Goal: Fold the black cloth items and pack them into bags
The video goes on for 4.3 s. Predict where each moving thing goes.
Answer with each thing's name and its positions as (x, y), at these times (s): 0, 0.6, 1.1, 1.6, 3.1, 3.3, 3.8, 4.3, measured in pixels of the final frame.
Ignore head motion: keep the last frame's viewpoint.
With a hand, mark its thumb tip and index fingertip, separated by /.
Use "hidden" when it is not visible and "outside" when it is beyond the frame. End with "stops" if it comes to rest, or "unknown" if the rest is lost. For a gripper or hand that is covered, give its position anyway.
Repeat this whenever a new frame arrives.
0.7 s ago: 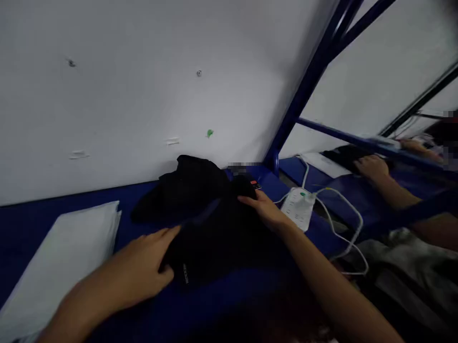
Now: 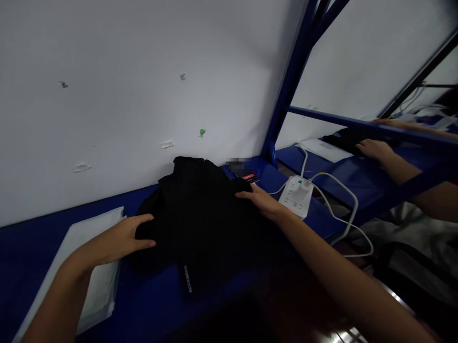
black cloth item: (204, 233) (208, 231) (205, 235) (191, 239) (170, 242) (171, 242) (198, 229) (192, 243)
right hand: (234, 195)/(234, 190) (268, 214)/(259, 216) (261, 211)/(253, 204) (230, 222)/(231, 213) (203, 203)/(211, 204) (201, 205)/(215, 206) (211, 203)/(214, 193) (195, 224)/(182, 215)

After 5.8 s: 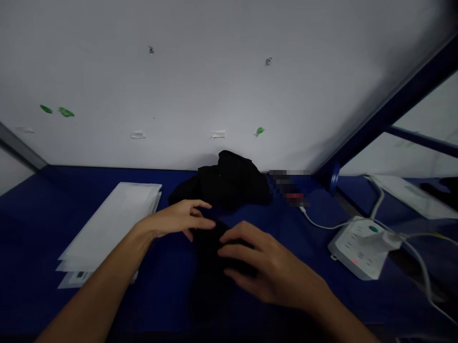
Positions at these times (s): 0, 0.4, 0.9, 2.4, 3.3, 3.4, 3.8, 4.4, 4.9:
black cloth item: (211, 259) (211, 278) (215, 246) (230, 228) (244, 241) (242, 244) (241, 247) (247, 255) (247, 231)
frosted ROCKBROS zip bag: (114, 224) (114, 224) (114, 224) (114, 224) (204, 214) (205, 214) (210, 201) (222, 206) (236, 178)
left hand: (213, 223)/(218, 213) (194, 255)/(222, 229) (209, 220)/(221, 199) (150, 209)/(140, 200) (215, 216)/(225, 203) (218, 217)/(228, 204) (216, 213)/(231, 195) (230, 235)/(253, 217) (214, 217)/(216, 216)
right hand: (233, 271)/(215, 257) (224, 257)/(225, 249) (221, 238)/(217, 221) (228, 209)/(228, 197) (254, 237)/(237, 223) (253, 240)/(234, 227) (232, 233)/(222, 232) (232, 228)/(219, 214) (244, 203)/(233, 200)

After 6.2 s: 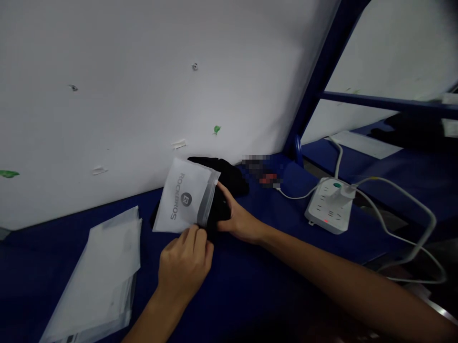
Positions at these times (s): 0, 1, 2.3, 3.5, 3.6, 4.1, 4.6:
frosted ROCKBROS zip bag: (186, 198) (188, 228) (188, 269) (112, 205) (107, 205) (126, 198) (122, 203)
left hand: (201, 234)/(202, 242) (222, 249)/(222, 257) (192, 208)/(194, 219) (47, 196)/(53, 189) (46, 198)/(49, 195) (130, 195)/(123, 196) (174, 200)/(168, 187)
right hand: (213, 230)/(213, 180) (211, 224)/(203, 204) (199, 227)/(210, 235) (201, 257)/(204, 256) (201, 256)/(204, 256) (204, 258)/(204, 255) (207, 234)/(208, 236)

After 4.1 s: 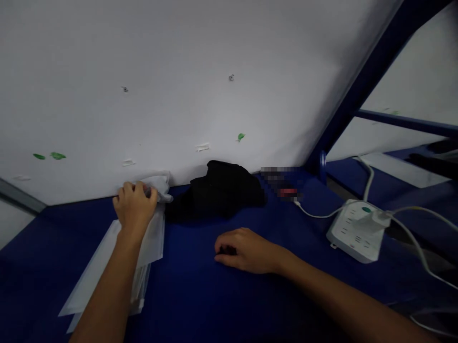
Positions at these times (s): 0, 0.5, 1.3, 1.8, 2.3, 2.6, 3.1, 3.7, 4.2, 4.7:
black cloth item: (228, 185) (228, 185) (219, 182) (219, 189) (224, 222) (228, 245) (247, 246) (229, 253) stops
left hand: (155, 189)/(148, 188) (195, 199)/(190, 186) (205, 210)/(202, 196) (195, 197)/(198, 191) (178, 186)/(188, 188) (221, 227)/(222, 217) (254, 275)/(257, 242) (229, 264)/(226, 230) (233, 240)/(231, 211) (242, 261)/(230, 231)
right hand: (219, 261)/(219, 258) (225, 238)/(225, 240) (220, 186)/(227, 182) (232, 182)/(227, 173) unknown

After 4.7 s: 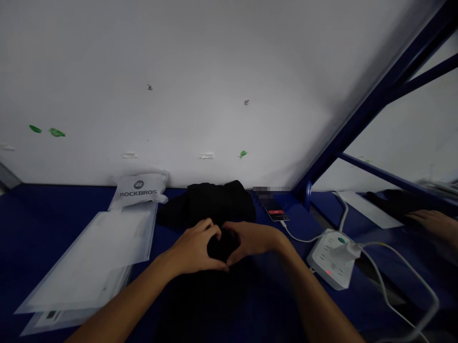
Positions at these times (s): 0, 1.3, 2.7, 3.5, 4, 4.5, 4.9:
black cloth item: (215, 267) (212, 260) (203, 273) (197, 285) (194, 283) (193, 284) (198, 285)
plain frosted zip bag: (89, 257) (89, 257) (89, 257) (89, 257) (107, 257) (114, 251) (121, 245)
left hand: (230, 273)/(221, 241) (196, 258)/(210, 247) (178, 255)/(202, 257) (168, 212)/(154, 220) (153, 225)/(148, 221) unknown
right hand: (231, 266)/(226, 240) (232, 247)/(221, 238) (220, 279)/(209, 268) (209, 308)/(200, 267) (210, 307)/(191, 272) (209, 309)/(191, 271) (220, 306)/(194, 271)

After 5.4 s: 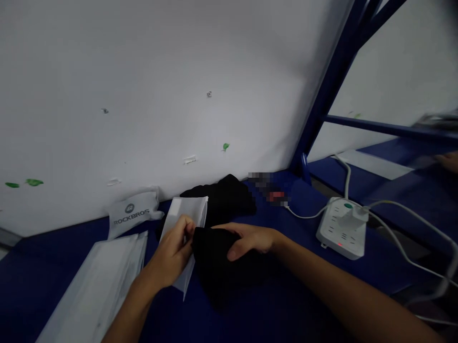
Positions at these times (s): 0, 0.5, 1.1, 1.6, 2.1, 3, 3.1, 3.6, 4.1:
black cloth item: (222, 262) (223, 247) (232, 245) (229, 219) (222, 219) hidden hidden hidden hidden
plain frosted zip bag: (182, 233) (184, 220) (186, 222) (199, 194) (203, 217) (199, 286) (198, 286) (204, 292) (208, 299)
left hand: (196, 235)/(189, 238) (199, 247)/(199, 253) (213, 249)/(220, 246) (196, 233)/(200, 237) (224, 253)/(230, 257) (189, 222)/(192, 227) (191, 226)/(192, 234) (197, 226)/(198, 238) (202, 228)/(204, 242)
right hand: (230, 264)/(205, 245) (210, 243)/(198, 228) (214, 227)/(206, 220) (227, 201)/(221, 202) (219, 217)/(223, 193) (205, 274)/(201, 242) (205, 277)/(205, 257) (207, 225)/(207, 235) (206, 233)/(212, 244)

